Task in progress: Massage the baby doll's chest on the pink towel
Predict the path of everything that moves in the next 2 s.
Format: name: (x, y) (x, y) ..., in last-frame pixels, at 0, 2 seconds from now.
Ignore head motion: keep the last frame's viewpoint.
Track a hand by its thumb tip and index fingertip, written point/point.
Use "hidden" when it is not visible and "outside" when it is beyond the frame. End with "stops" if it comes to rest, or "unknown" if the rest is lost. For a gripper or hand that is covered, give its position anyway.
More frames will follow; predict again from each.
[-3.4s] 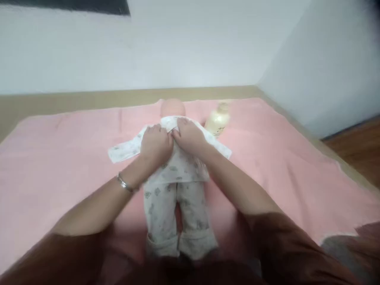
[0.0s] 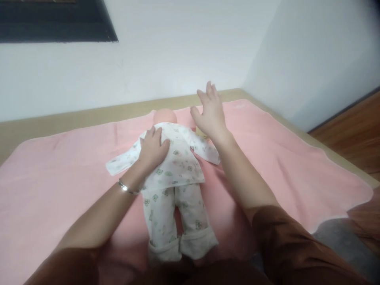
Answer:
left hand: (168, 140)/(166, 130) (122, 109)/(143, 103)
right hand: (193, 105)/(194, 89) (201, 101)/(198, 114)

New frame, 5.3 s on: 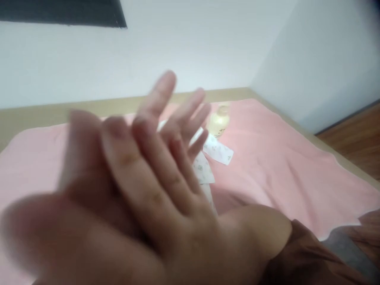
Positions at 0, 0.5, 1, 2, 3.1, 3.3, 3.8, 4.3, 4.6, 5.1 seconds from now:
baby doll in white patterned pajamas: (202, 173) (202, 173) (202, 173) (180, 174) stops

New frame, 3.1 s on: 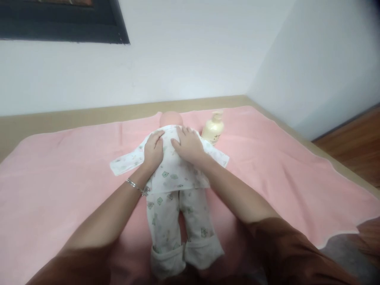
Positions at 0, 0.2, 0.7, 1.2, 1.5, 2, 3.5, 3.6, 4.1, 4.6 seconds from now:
left hand: (161, 139)/(166, 133) (160, 140)/(165, 133) (163, 139)/(167, 134) (163, 139)/(167, 133) (163, 139)/(168, 133) (172, 146)/(168, 134) (173, 148)/(173, 135) (169, 146)/(168, 134) (166, 141)/(163, 134) (166, 142)/(165, 133)
right hand: (173, 140)/(178, 128) (164, 153)/(164, 138) (168, 149)/(166, 136) (169, 145)/(168, 132) (167, 147)/(163, 136) (174, 138)/(180, 128) (176, 136)/(178, 126) (176, 137)/(178, 127) (172, 143)/(173, 132) (172, 143)/(176, 130)

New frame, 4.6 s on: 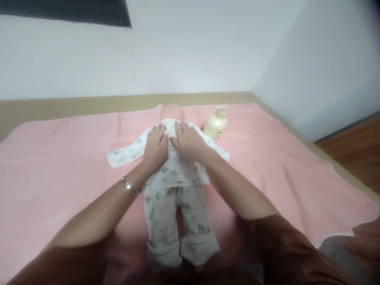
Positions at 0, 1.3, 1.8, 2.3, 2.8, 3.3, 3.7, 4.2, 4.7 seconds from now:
left hand: (166, 136)/(165, 127) (169, 139)/(172, 135) (170, 139)/(167, 128) (165, 137)/(160, 124) (165, 137)/(164, 127) (164, 135)/(164, 125) (170, 139)/(169, 129) (164, 135)/(164, 125) (165, 136)/(165, 126)
right hand: (172, 137)/(176, 124) (173, 134)/(179, 123) (174, 132)/(175, 129) (174, 147)/(174, 134) (173, 136)/(173, 125) (171, 139)/(179, 127) (177, 131)/(180, 123) (172, 146)/(173, 130) (172, 136)/(177, 123)

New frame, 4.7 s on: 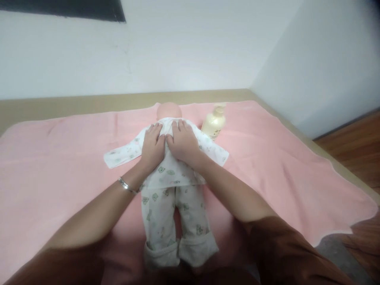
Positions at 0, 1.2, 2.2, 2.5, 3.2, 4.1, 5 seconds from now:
right hand: (169, 135)/(174, 122) (172, 134)/(175, 121) (172, 134)/(176, 121) (163, 144)/(163, 129) (169, 136)/(175, 123) (167, 141)/(170, 126) (177, 126)/(182, 120)

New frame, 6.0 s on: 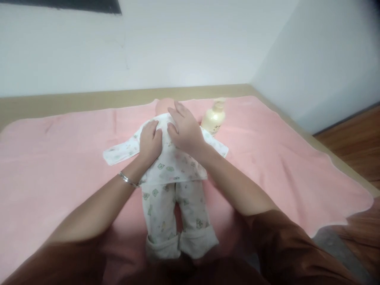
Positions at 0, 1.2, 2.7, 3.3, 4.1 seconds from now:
left hand: (159, 130)/(160, 122) (171, 132)/(160, 110) (78, 68)/(127, 56) (98, 85)/(131, 66) (161, 101)/(185, 97)
right hand: (172, 124)/(167, 110) (209, 85)/(212, 67) (208, 93)/(205, 103) (208, 96)/(204, 92) (187, 83)/(180, 69)

